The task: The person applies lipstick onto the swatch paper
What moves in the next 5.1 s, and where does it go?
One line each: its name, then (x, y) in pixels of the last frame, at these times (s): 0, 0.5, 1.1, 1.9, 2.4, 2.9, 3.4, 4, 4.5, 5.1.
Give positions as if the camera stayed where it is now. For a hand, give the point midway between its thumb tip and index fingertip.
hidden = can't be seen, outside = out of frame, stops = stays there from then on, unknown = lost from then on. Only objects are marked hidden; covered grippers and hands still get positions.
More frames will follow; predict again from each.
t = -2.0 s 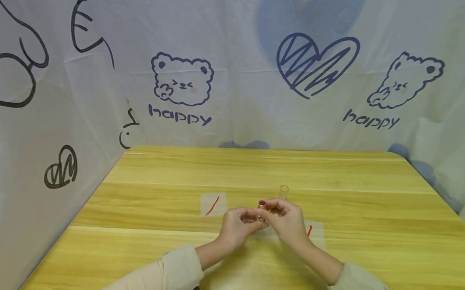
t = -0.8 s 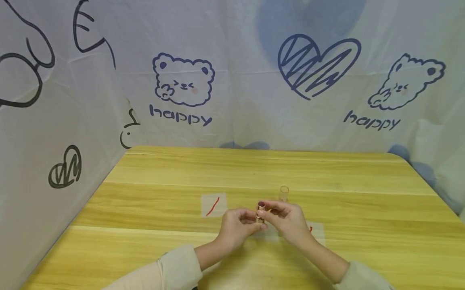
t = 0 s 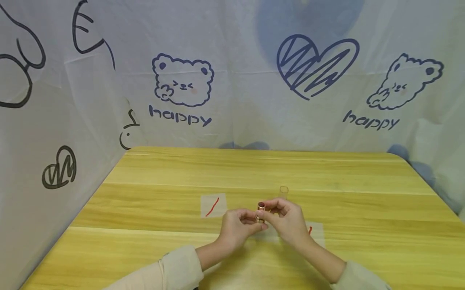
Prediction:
red lipstick in gold tube: (261, 213) (260, 213) (258, 210) (260, 207) (260, 207) (260, 208) (261, 207) (263, 204) (262, 200) (262, 200)
left hand: (261, 218) (261, 219) (259, 216) (260, 211) (260, 212) (260, 212) (261, 211) (263, 207) (262, 204) (263, 203)
right hand: (256, 206) (256, 206) (259, 200) (279, 181) (281, 189) stops

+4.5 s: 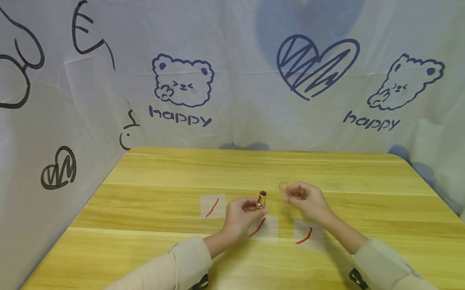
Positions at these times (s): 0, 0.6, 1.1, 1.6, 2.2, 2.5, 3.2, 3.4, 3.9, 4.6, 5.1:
red lipstick in gold tube: (262, 201) (262, 200) (263, 201) (262, 204) (266, 205) (267, 204) (267, 203) (266, 201) (266, 201) (265, 189) (265, 190)
clear lipstick cap: (285, 191) (281, 192) (277, 192) (275, 191) (270, 194) (269, 196) (269, 196) (268, 195) (268, 195) (266, 184) (265, 185)
left hand: (262, 204) (262, 203) (263, 205) (262, 207) (266, 207) (267, 207) (266, 206) (266, 204) (266, 203) (263, 193) (261, 192)
right hand: (282, 194) (280, 193) (276, 190) (273, 187) (265, 189) (263, 190) (262, 190) (262, 190) (262, 187) (261, 178) (260, 180)

